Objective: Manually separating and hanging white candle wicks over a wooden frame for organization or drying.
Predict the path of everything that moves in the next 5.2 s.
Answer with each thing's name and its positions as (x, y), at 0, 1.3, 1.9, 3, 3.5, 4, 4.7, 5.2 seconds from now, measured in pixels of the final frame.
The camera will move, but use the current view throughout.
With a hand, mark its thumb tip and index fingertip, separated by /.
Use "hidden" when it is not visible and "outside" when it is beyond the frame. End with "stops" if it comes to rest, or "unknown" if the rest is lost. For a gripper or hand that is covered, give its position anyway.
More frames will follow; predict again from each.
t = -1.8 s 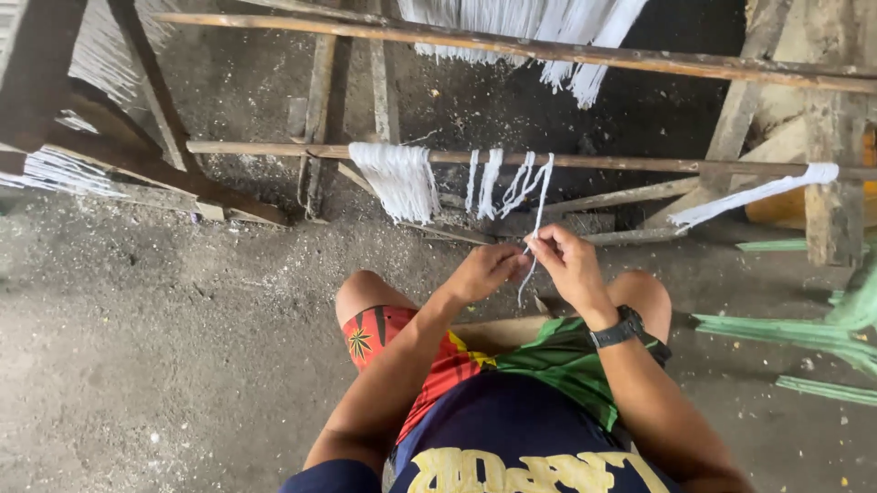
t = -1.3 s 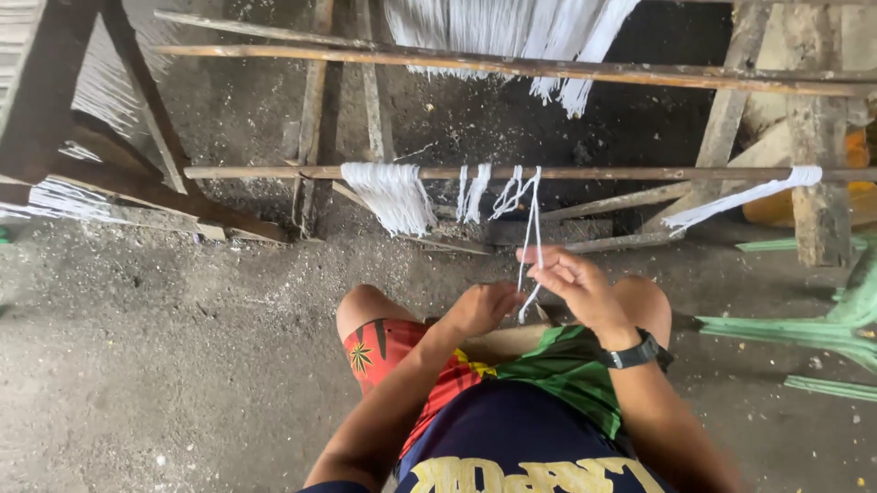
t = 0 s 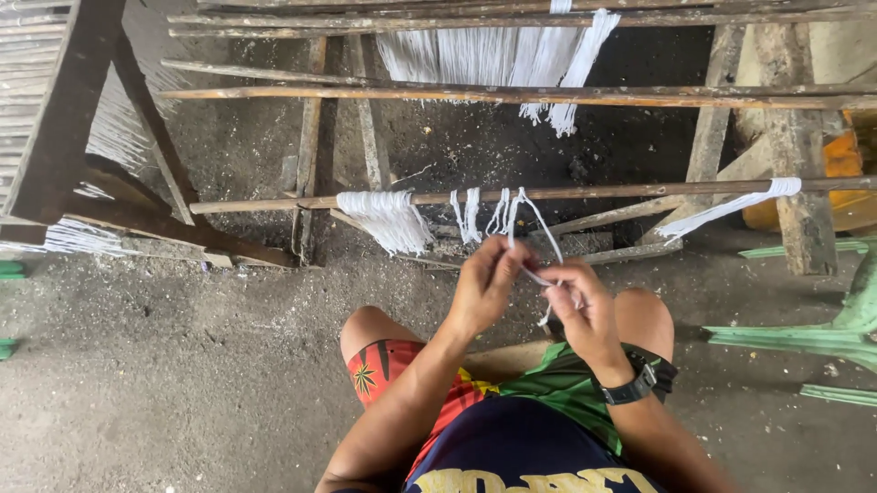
white candle wick: (550, 240) (586, 229) (626, 215) stops
white candle wick: (513, 230) (518, 246) (524, 249) (536, 225) (530, 241) (596, 220) (608, 214) (608, 214)
white candle wick: (503, 212) (503, 212) (503, 212) (503, 212) (503, 212) (503, 212) (503, 212) (502, 246)
left hand: (524, 252)/(536, 255) (507, 289)/(519, 296) (513, 300)/(513, 291) (513, 257)/(517, 259) (516, 296)/(516, 310) (513, 326)/(507, 335) (504, 322)/(503, 325) (486, 263)/(487, 260)
right hand: (551, 288)/(541, 276) (555, 263)/(543, 263) (516, 233)/(507, 224) (593, 219)/(580, 220) (538, 270)/(519, 272) (616, 241)/(592, 248) (498, 280)/(502, 279) (498, 245)/(492, 234)

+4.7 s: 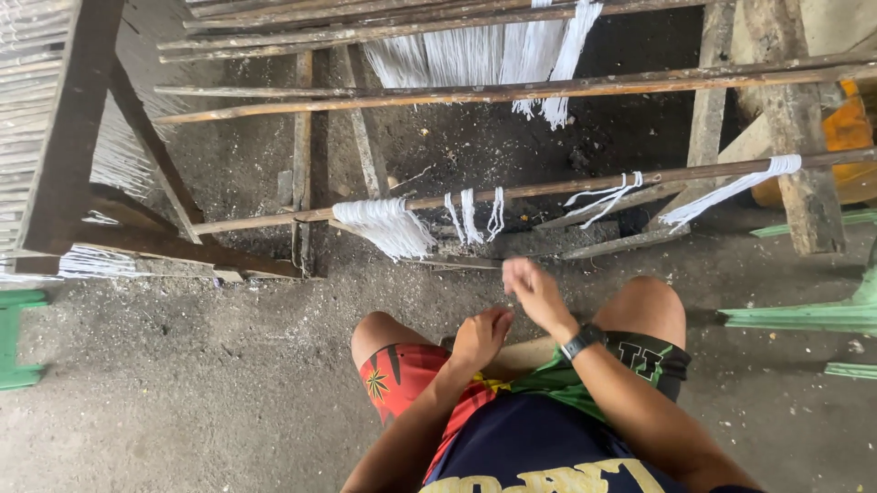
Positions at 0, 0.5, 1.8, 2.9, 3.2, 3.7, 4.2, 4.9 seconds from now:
white candle wick: (499, 214) (504, 241) (526, 231) (560, 223) (553, 228) (602, 210) (594, 218) (583, 222)
white candle wick: hidden hidden (516, 236) (546, 226) (537, 228) (529, 221) (582, 224) (578, 206)
left hand: (513, 316)/(512, 319) (489, 259)/(490, 256) (498, 256)/(500, 252) (522, 260)/(490, 229) (539, 256)/(538, 255) (508, 249)/(519, 249) (529, 307)/(537, 314) (529, 311)/(531, 325)
right hand: (504, 274)/(508, 274) (499, 240)/(493, 229) (529, 247)/(520, 237) (549, 249)/(543, 233) (547, 251)/(538, 248) (612, 220)/(600, 222) (615, 235)/(602, 242) (574, 252)/(579, 242)

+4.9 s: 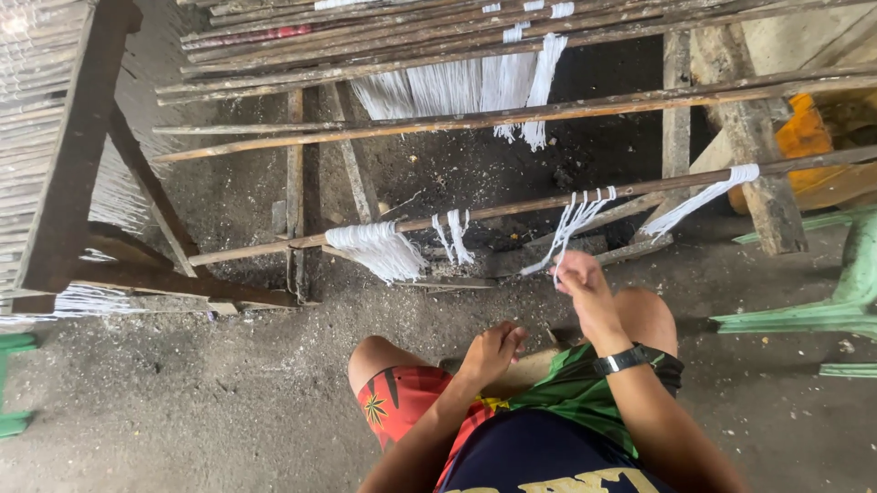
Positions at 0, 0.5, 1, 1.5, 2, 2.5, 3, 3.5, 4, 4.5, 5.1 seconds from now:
white candle wick: (567, 240) (577, 213) stops
long bundle of white wicks: (703, 197) (703, 197) (703, 197) (703, 197) (703, 197) (715, 227) (725, 245) (727, 244) (723, 240) (725, 237) (734, 236)
left hand: (521, 328)/(525, 342) (499, 339)/(507, 342) (517, 354)/(518, 355) (517, 356)/(518, 354) (518, 352)/(520, 355) (548, 344)/(545, 350) (661, 265)/(657, 258) (701, 264)/(690, 258) (688, 260)/(676, 257) (693, 261)/(681, 254) (683, 249)/(682, 249)
right hand: (561, 268)/(566, 259) (610, 236)/(626, 221) (526, 266)/(546, 207) (548, 254)/(562, 204) (664, 220)/(678, 215) (740, 229)/(712, 211) (705, 259)/(714, 245) (708, 270)/(720, 252) (700, 269)/(707, 251) (698, 268)/(699, 261) (701, 264)/(701, 259)

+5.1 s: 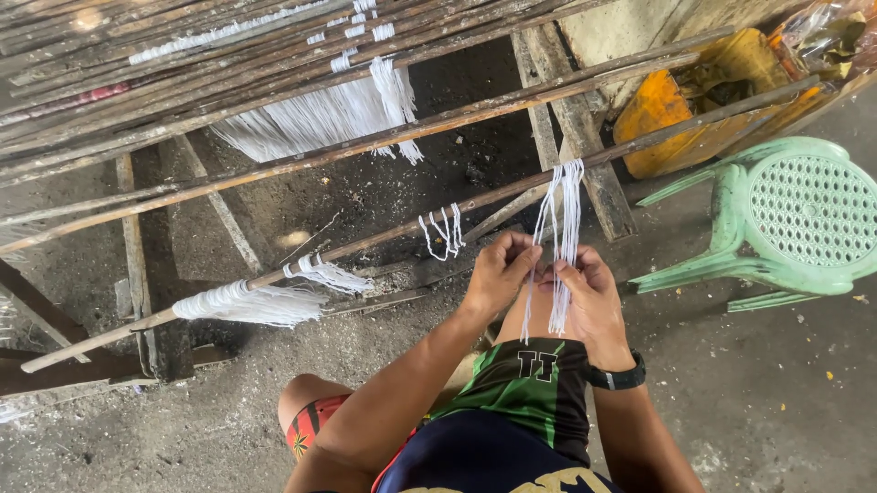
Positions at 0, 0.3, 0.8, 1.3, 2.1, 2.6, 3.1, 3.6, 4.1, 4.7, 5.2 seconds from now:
long bundle of white wicks: (563, 236) (565, 236) (557, 235) (559, 231) (560, 233) (558, 229) (544, 218) (538, 202) (534, 195) (545, 201) (545, 201)
small bundle of white wicks: (333, 275) (333, 275) (333, 275) (333, 275) (333, 275) (333, 275) (333, 275) (333, 275) (333, 275) (333, 275) (385, 294)
thin strand of white wicks: (302, 285) (302, 285) (302, 285) (302, 285) (302, 285) (302, 285) (302, 285) (302, 285) (302, 285) (302, 285) (303, 339)
left hand: (536, 250)/(537, 249) (535, 250)/(535, 252) (549, 254)/(548, 254) (534, 249)/(534, 254) (547, 257)/(544, 253) (538, 258)/(534, 262) (520, 285)/(512, 275) (421, 365)/(419, 362) (396, 359)/(402, 357) (397, 360)/(401, 358) (309, 351)/(320, 342)
right hand: (556, 260)/(558, 254) (551, 265)/(560, 254) (541, 270)/(552, 257) (560, 260)/(555, 254) (551, 270)/(554, 259) (559, 268)/(559, 258) (570, 258)/(581, 238) (431, 293)/(417, 255) (539, 195)/(564, 164) (319, 297)/(325, 254) (331, 292)/(324, 283)

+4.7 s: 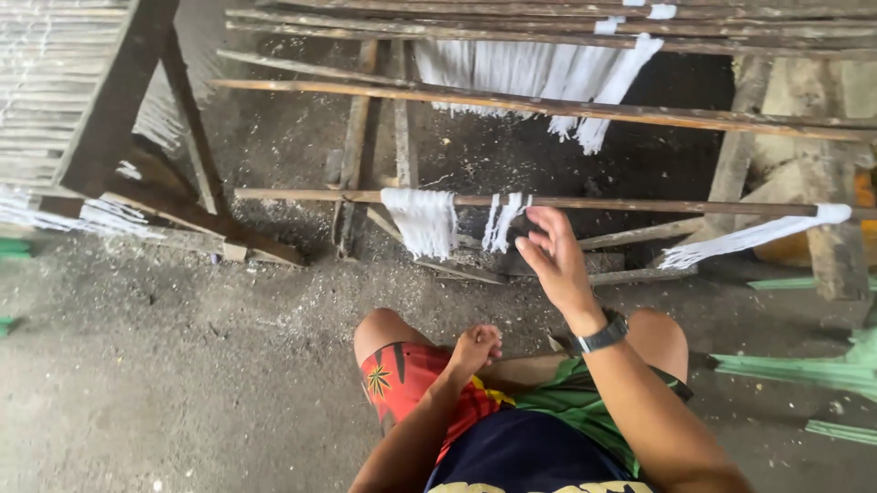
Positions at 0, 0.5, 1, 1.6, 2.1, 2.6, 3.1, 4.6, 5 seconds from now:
small bundle of white wicks: (506, 223) (550, 266) (559, 272) (536, 268) (544, 263) (559, 250) (553, 255) (549, 267) (546, 266)
thin strand of white wicks: (491, 222) (521, 268) (497, 211) stops
white candle wick: hidden hidden hidden (636, 240) (610, 218) stops
left hand: (497, 335)/(498, 335) (475, 285)/(485, 282) (557, 251)/(547, 229) (549, 260)/(546, 266) (537, 249)/(544, 254) (523, 242)/(537, 254) (516, 244)/(526, 252) (521, 316)/(511, 304) (543, 316)/(539, 314)
right hand: (516, 241)/(534, 206) (537, 240)/(527, 231) (563, 251)/(556, 241) (613, 228)/(602, 226) (553, 256)/(553, 249) (564, 251)/(568, 251) (560, 259)/(560, 256) (548, 294)/(549, 288) (545, 298)/(547, 292)

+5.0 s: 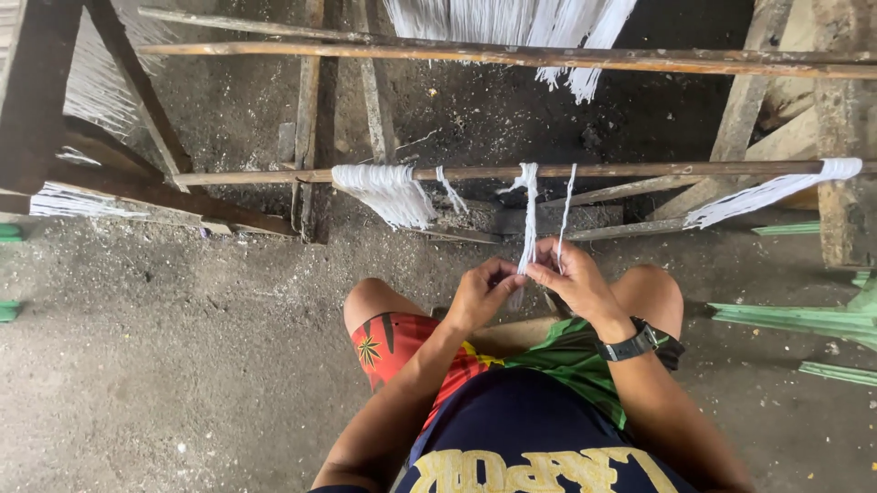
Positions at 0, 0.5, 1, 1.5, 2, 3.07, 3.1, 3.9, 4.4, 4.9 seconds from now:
small bundle of white wicks: (529, 223) (528, 222) (502, 211) (520, 212) (520, 204) (520, 201) stops
left hand: (525, 282)/(521, 279) (520, 273)/(520, 273) (462, 276)/(474, 284) (498, 282)/(488, 276) (519, 284)/(509, 284) (498, 305)/(493, 304) (496, 311)/(492, 314) (429, 238)/(431, 241) (507, 282)/(504, 281) (497, 271)/(495, 267)
right hand: (524, 266)/(527, 258) (533, 265)/(537, 261) (552, 224)/(559, 223) (529, 264)/(530, 264) (513, 264)/(517, 266) (508, 251)/(511, 251) (508, 250)/(511, 250) (551, 243)/(549, 241) (527, 261)/(527, 254) (531, 260)/(532, 256)

